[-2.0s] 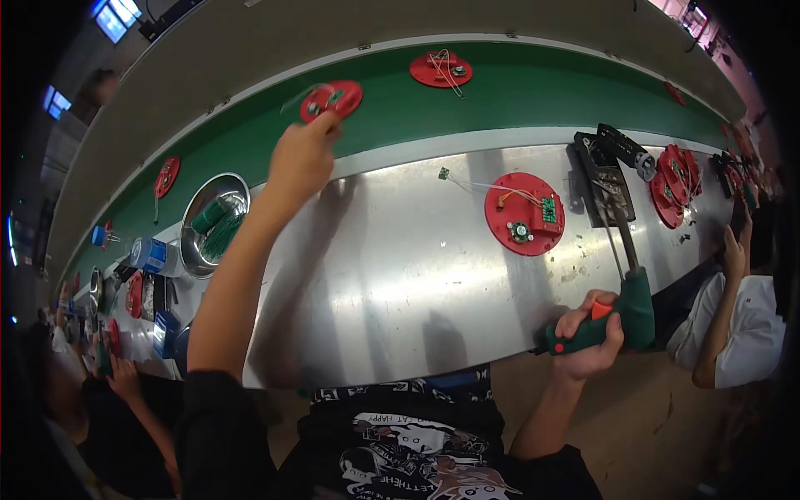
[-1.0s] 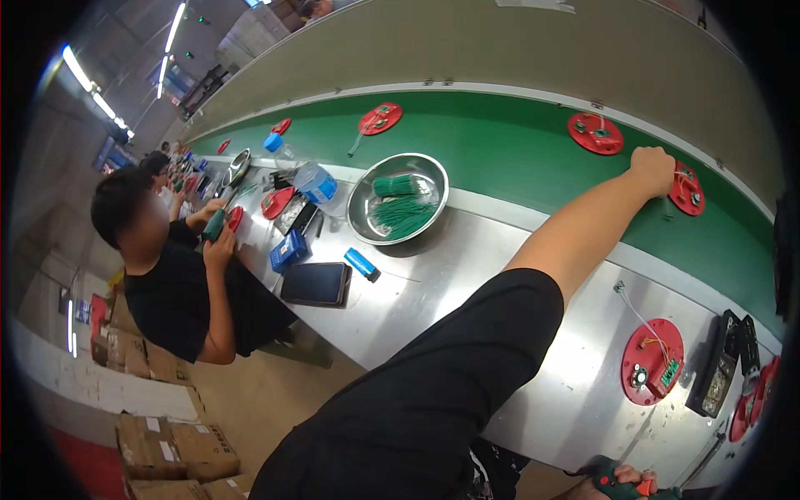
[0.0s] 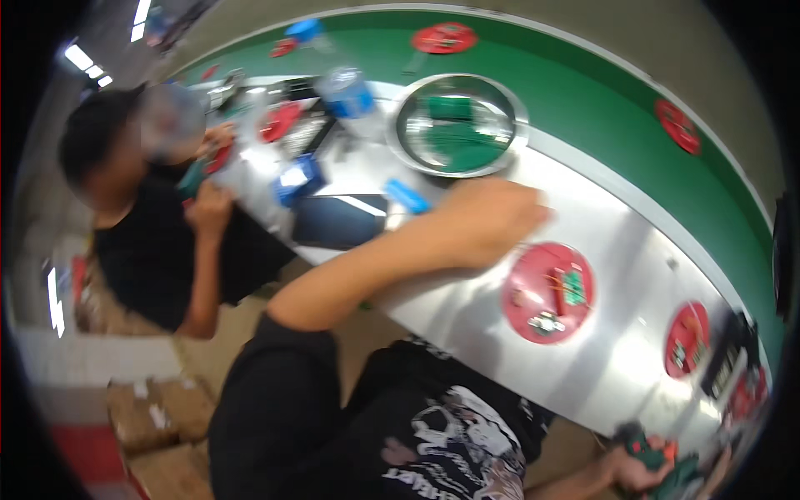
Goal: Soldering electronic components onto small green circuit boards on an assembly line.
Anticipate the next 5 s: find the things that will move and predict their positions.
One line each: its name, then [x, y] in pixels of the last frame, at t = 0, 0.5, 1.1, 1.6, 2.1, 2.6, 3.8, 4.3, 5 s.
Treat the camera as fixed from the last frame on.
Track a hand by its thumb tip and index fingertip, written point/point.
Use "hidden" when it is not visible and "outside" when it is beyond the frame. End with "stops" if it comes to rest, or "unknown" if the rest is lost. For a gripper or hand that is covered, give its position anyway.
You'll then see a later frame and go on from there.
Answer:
green soldering gun: [672, 472] [675, 464] [678, 457] [677, 458] [677, 456] [678, 457] [649, 436] [613, 430] [601, 419]
thin green wire: hidden hidden hidden hidden hidden hidden hidden [517, 317] [533, 298]
left hand: [549, 225]/[529, 226] [466, 121]/[474, 111] [489, 128]/[514, 111] [480, 138]/[478, 133] [479, 129]/[476, 119] [523, 174]/[520, 160] [520, 329]/[532, 324] [502, 320]/[512, 316] [511, 312]/[521, 303]
right hand: [672, 464]/[674, 441] [677, 458]/[679, 435] [675, 453]/[675, 435] [675, 452]/[676, 432] [674, 450]/[675, 430] [669, 454]/[674, 431] [626, 442]/[637, 407] [583, 444]/[598, 399] [566, 427]/[576, 411]

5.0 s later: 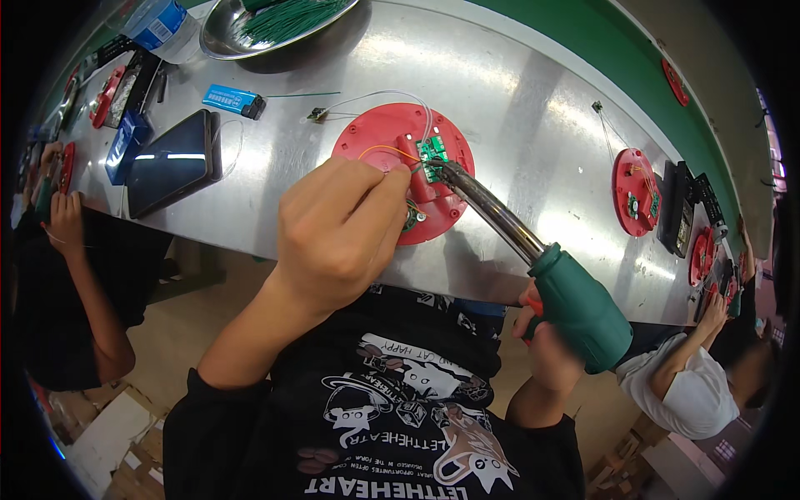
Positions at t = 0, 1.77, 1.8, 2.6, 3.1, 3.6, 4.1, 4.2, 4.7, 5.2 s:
green soldering gun: [570, 300] [558, 311] [558, 311] [597, 303] [602, 286] [599, 286] [600, 288] [593, 292] [556, 305] [556, 303]
right hand: [528, 322]/[532, 297] [510, 326]/[528, 299] [508, 325]/[527, 298] [558, 327]/[551, 280] [573, 308]/[561, 270] [567, 305]/[563, 262] [570, 307]/[563, 267] [564, 314]/[557, 269] [514, 326]/[521, 295] [514, 326]/[521, 294]

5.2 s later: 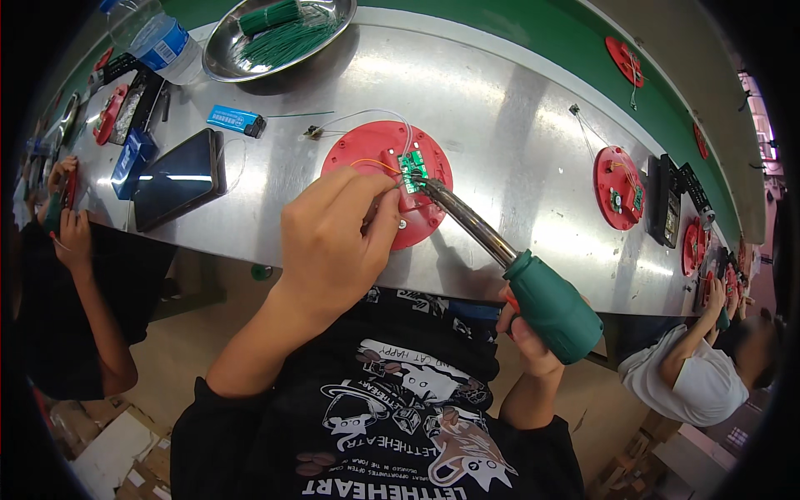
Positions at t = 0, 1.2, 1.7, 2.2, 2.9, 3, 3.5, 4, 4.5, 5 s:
green soldering gun: [545, 297] [552, 297] [585, 297] [665, 304] [645, 344] [646, 343] [645, 335] [653, 301] hidden hidden
red disc with circuit board: [389, 184] [389, 184] [389, 184] [405, 184] outside stops
red disc with circuit board: [624, 60] [624, 60] [624, 60] [624, 60] [673, 115] [669, 112] [643, 93] [439, 157] [468, 156] [468, 156]
left hand: [389, 192]/[386, 187] [391, 191]/[388, 185] [391, 199]/[389, 191] [393, 217]/[416, 129] [666, 116]/[656, 91] [664, 115]/[656, 94] [629, 68]/[616, 65] [435, 143]/[418, 138] [362, 35]/[349, 37] [313, 46]/[316, 45]
right hand: [506, 322]/[511, 292] [508, 323]/[517, 295] [546, 323]/[545, 272] [653, 311]/[639, 281] [643, 343]/[636, 314] [645, 341]/[637, 314] [643, 330]/[639, 306] [655, 299]/[642, 271] [647, 285]/[635, 271] [607, 232]/[590, 215]

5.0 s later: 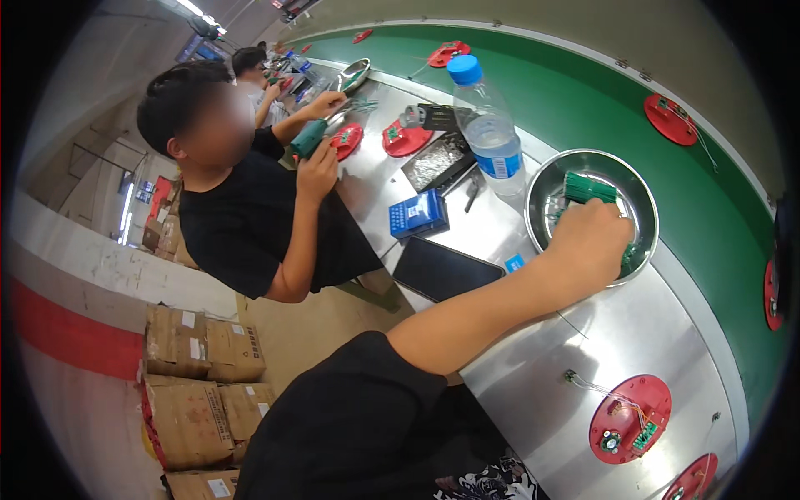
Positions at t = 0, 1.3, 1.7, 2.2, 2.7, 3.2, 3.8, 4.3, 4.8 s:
left hand: [609, 245]/[611, 244] [622, 423]/[629, 424] [619, 423]/[618, 426] [619, 422]/[619, 425] [620, 423]/[620, 424] [620, 423]/[618, 425] [622, 422]/[621, 425] stops
right hand: outside/[664, 488] outside outside outside outside outside outside outside outside

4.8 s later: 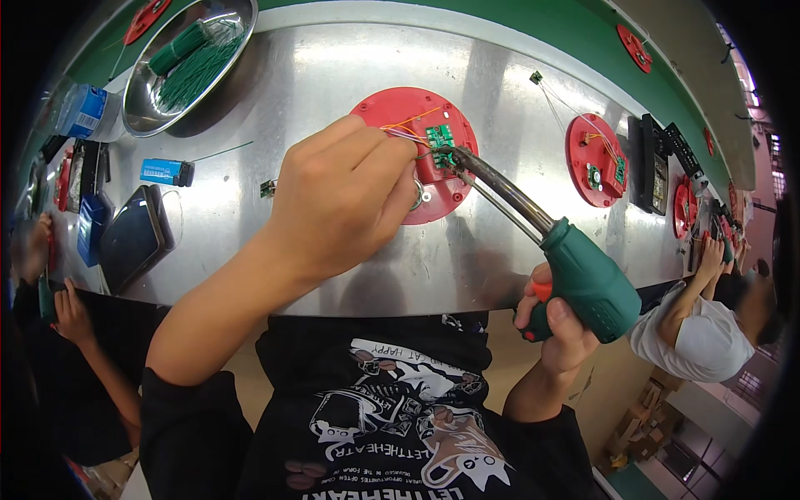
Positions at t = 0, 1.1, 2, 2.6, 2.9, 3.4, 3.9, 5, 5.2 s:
green soldering gun: [585, 275] [569, 292] [592, 295] [608, 285] [620, 267] [575, 296] [568, 288] [576, 285] [577, 286]
right hand: [555, 304]/[548, 259] [522, 316]/[530, 292] [549, 319]/[547, 266] [573, 308]/[572, 257] [602, 282]/[587, 238] [533, 314]/[537, 273] [528, 312]/[533, 280] [534, 313]/[543, 279] [542, 312]/[555, 261]

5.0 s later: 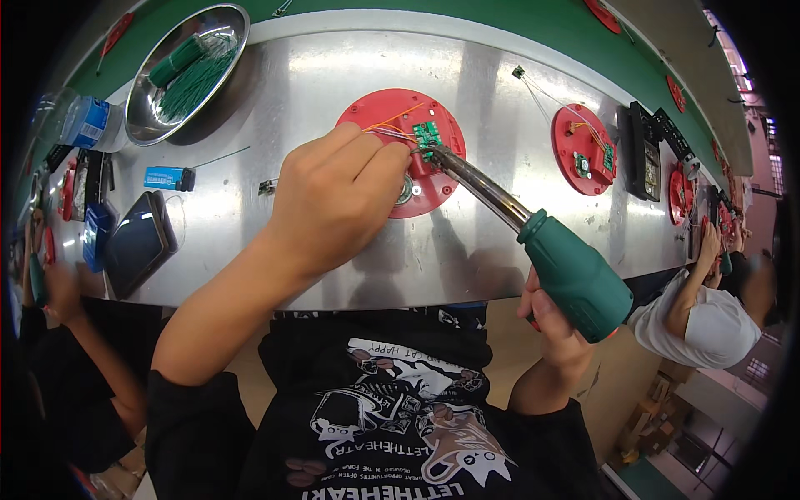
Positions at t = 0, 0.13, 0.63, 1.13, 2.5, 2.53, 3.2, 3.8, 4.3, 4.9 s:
green soldering gun: [569, 269] [569, 270] [596, 262] [661, 288] [630, 278] [629, 282] [634, 279] [637, 263] [640, 245] [634, 253]
red disc with circuit board: [401, 152] [401, 152] [401, 152] [456, 91] [605, 142] stops
red disc with circuit board: outside outside outside outside outside outside outside [417, 144] [400, 136] [400, 136]
left hand: [389, 165]/[394, 152] [388, 166]/[393, 152] [385, 160]/[392, 149] [455, 96]/[480, 52] outside outside outside [410, 123]/[418, 112] [230, 49]/[237, 41] [214, 70]/[213, 73]
right hand: [528, 299]/[535, 265] [536, 297]/[546, 247] [561, 290]/[565, 233] [650, 295]/[639, 260] [625, 273]/[624, 251] [624, 276]/[625, 253] [629, 268]/[632, 249] [662, 257]/[654, 252] [633, 247]/[612, 217] [615, 256]/[594, 227]

